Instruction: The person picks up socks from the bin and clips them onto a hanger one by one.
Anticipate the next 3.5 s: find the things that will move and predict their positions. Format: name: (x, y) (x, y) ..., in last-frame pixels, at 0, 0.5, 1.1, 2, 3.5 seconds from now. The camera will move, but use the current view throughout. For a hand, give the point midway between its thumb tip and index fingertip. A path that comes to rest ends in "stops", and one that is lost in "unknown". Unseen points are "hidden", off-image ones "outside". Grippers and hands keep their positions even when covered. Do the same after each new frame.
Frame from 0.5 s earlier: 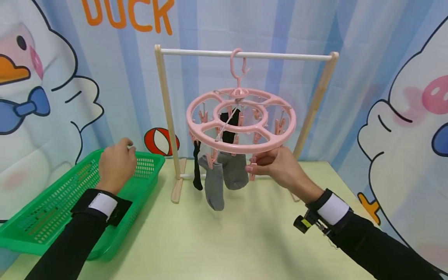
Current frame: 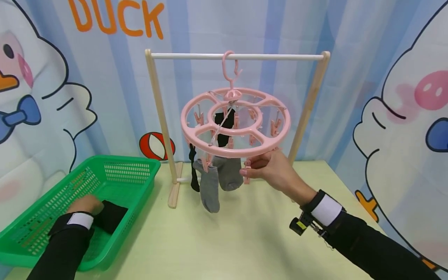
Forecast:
black sock: hidden hidden (129, 182) hidden (244, 196)

